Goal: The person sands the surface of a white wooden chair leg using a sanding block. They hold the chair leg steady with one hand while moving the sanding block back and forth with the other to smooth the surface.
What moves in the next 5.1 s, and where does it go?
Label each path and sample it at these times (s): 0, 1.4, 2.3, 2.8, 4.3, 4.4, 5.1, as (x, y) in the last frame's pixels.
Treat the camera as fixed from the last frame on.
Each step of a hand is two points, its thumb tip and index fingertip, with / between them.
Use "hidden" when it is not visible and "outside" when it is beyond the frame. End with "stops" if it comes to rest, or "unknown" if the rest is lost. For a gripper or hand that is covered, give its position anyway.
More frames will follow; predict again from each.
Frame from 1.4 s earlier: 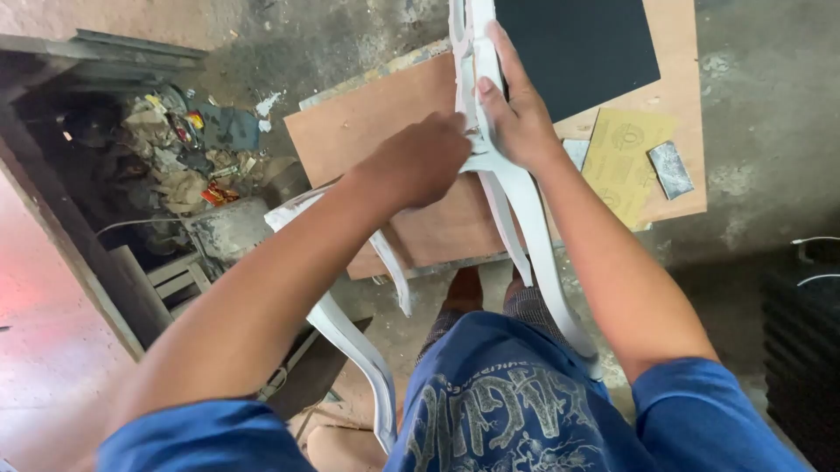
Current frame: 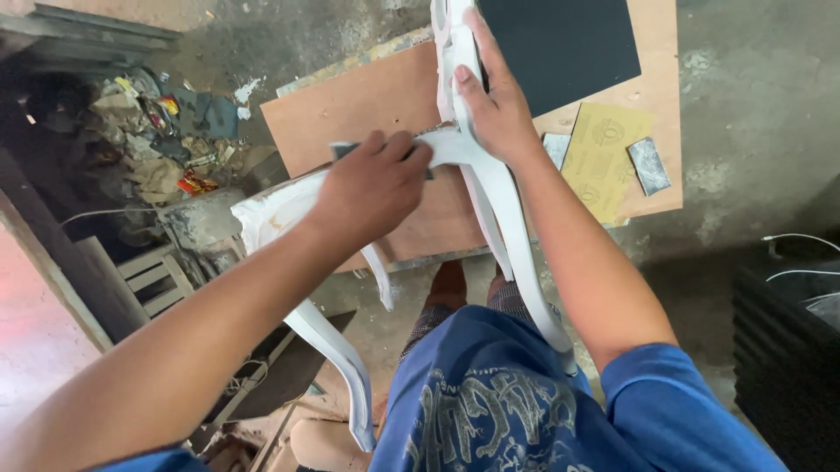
white wooden chair frame: (407, 157) (332, 199) (332, 191) (313, 201) (292, 206) (294, 204) (271, 223)
folded dark sandpaper pad: (374, 153) (423, 109) (357, 184) (335, 185) (291, 200) (275, 216) (214, 210)
left hand: (404, 174)/(399, 179) (288, 216)/(232, 166) (286, 251)/(227, 199) (280, 257)/(222, 201) (298, 294)/(234, 241) (298, 295)/(234, 241) (277, 290)/(208, 256)
right hand: (460, 66)/(472, 13) (418, 122)/(447, 128) (355, 203)/(338, 199) (357, 192)/(312, 192) (301, 220)/(285, 217) (283, 234)/(267, 232) (198, 216)/(210, 203)

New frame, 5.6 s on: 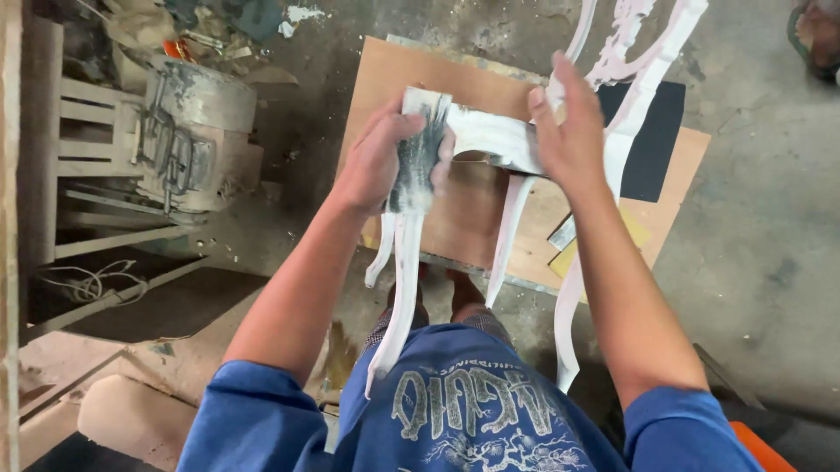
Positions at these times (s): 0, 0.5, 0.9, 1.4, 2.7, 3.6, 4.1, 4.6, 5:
folded dark sandpaper pad: (420, 151) (427, 136) (435, 134) (438, 135) (444, 134) (452, 133) (451, 134) (438, 137) (458, 134)
left hand: (424, 124)/(443, 150) (420, 161)/(444, 141) (419, 160)/(452, 140) (411, 148)/(452, 138) (429, 153)/(453, 135) (441, 150)/(455, 139) (437, 146)/(449, 140) (423, 147)/(437, 144) (448, 142)/(451, 139)
right hand: (537, 93)/(556, 57) (532, 104)/(529, 106) (529, 107)/(521, 117) (529, 108)/(545, 143) stops

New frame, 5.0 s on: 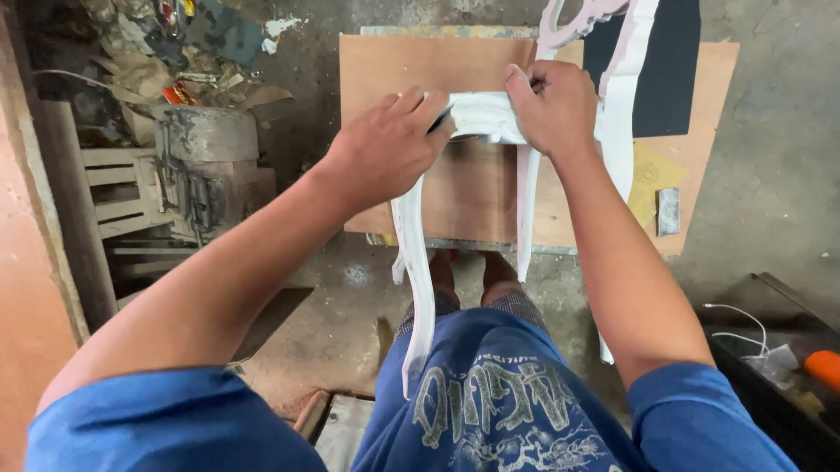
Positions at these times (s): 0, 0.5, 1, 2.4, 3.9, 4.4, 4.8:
folded dark sandpaper pad: (438, 122) (446, 119) (392, 127) (435, 118) (473, 111) (479, 105) (482, 103)
left hand: (429, 134)/(433, 129) (436, 133)/(439, 130) (388, 157)/(405, 135) (440, 129)/(441, 122) (468, 126)/(455, 132) (471, 116)/(460, 132) (472, 125)/(472, 130)

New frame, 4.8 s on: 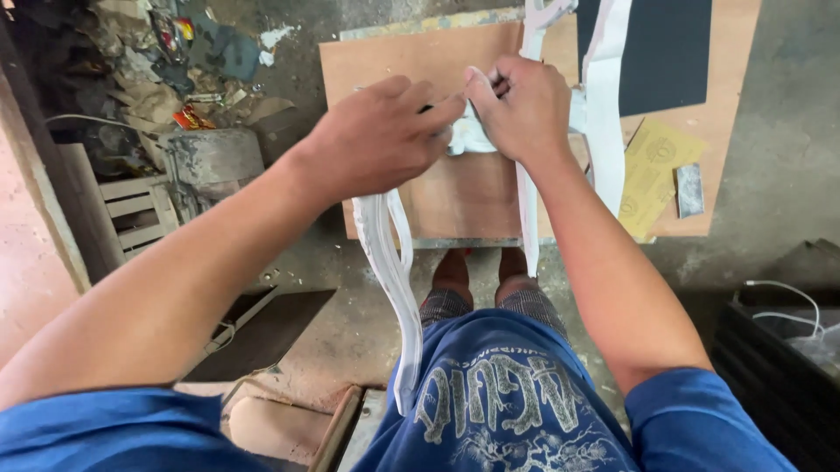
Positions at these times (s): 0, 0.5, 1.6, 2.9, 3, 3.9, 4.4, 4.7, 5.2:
white wooden chair frame: (467, 128) (469, 125) (460, 124) (427, 141) (452, 131) (421, 125) (408, 127) (405, 127) (394, 134)
folded dark sandpaper pad: (433, 111) (455, 121) (418, 122) (488, 126) (535, 114) (420, 165) (446, 157) (434, 157) (376, 195)
left hand: (425, 137)/(428, 140) (435, 143)/(424, 162) (400, 137)/(409, 131) (454, 131)/(461, 87) (460, 180)/(454, 135) (383, 214)/(335, 131) (382, 219)/(336, 136) (377, 210)/(336, 139) (328, 198)/(333, 149)
right hand: (471, 75)/(499, 106) (471, 73)/(500, 105) (471, 73)/(498, 106) (474, 130)/(501, 121) (514, 98)/(542, 102) (419, 179)/(404, 164) (445, 170)/(427, 147) (424, 180)/(414, 145) (385, 217)/(367, 186)

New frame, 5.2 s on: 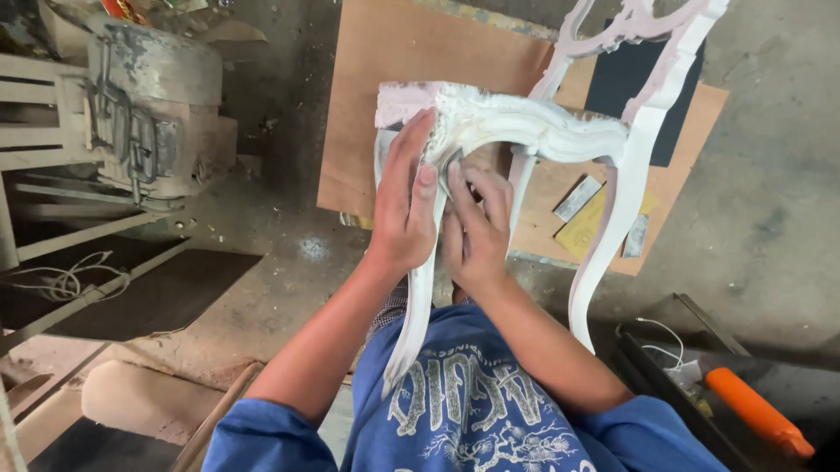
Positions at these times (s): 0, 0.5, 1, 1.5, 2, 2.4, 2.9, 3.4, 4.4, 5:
folded dark sandpaper pad: (454, 177) (566, 165) (551, 163) (540, 148) (565, 155) (559, 159) (547, 151) (518, 148) (642, 161) (637, 160)
left hand: (424, 168)/(431, 116) (436, 165)/(434, 113) (445, 195)/(435, 108) (438, 196)/(433, 109) (439, 194)/(432, 106) (442, 197)/(435, 112) (440, 195)/(435, 111) (442, 198)/(436, 111) (473, 172)/(536, 128) (471, 193)/(426, 115)
right hand: (453, 202)/(451, 166) (571, 193)/(560, 164) (540, 183)/(524, 158) (535, 175)/(517, 147) (574, 181)/(552, 159) (545, 180)/(520, 157) (563, 180)/(539, 155) (540, 162)/(506, 142) (687, 143)/(682, 123) (592, 162)/(623, 163)

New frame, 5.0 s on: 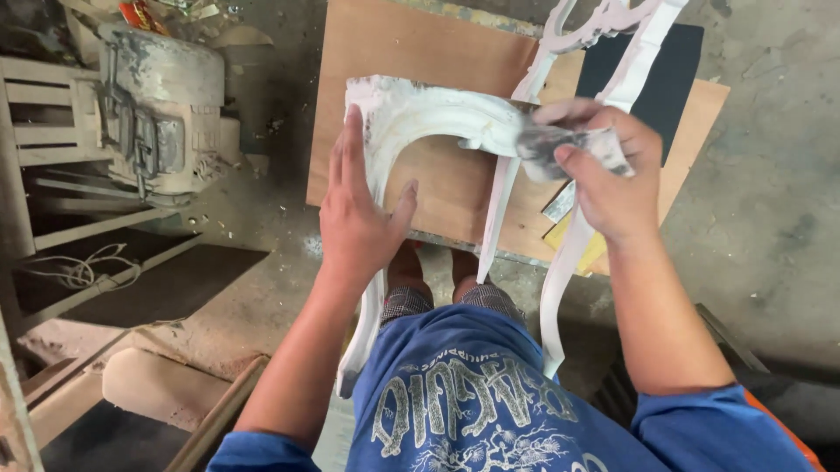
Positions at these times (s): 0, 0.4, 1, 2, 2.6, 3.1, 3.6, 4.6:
folded dark sandpaper pad: (571, 151) (483, 181) (474, 155) (472, 212) (494, 148) (525, 151) (525, 168) (537, 158)
left hand: (412, 184)/(351, 105) (410, 183)/(361, 104) (391, 186)/(359, 96) (382, 191)/(361, 98) stops
right hand: (527, 153)/(558, 153) (473, 197)/(479, 142) (470, 188)/(479, 123) (475, 240)/(469, 191) (490, 167)/(479, 136) (521, 180)/(508, 153) (521, 188)/(503, 167) (555, 171)/(522, 157)

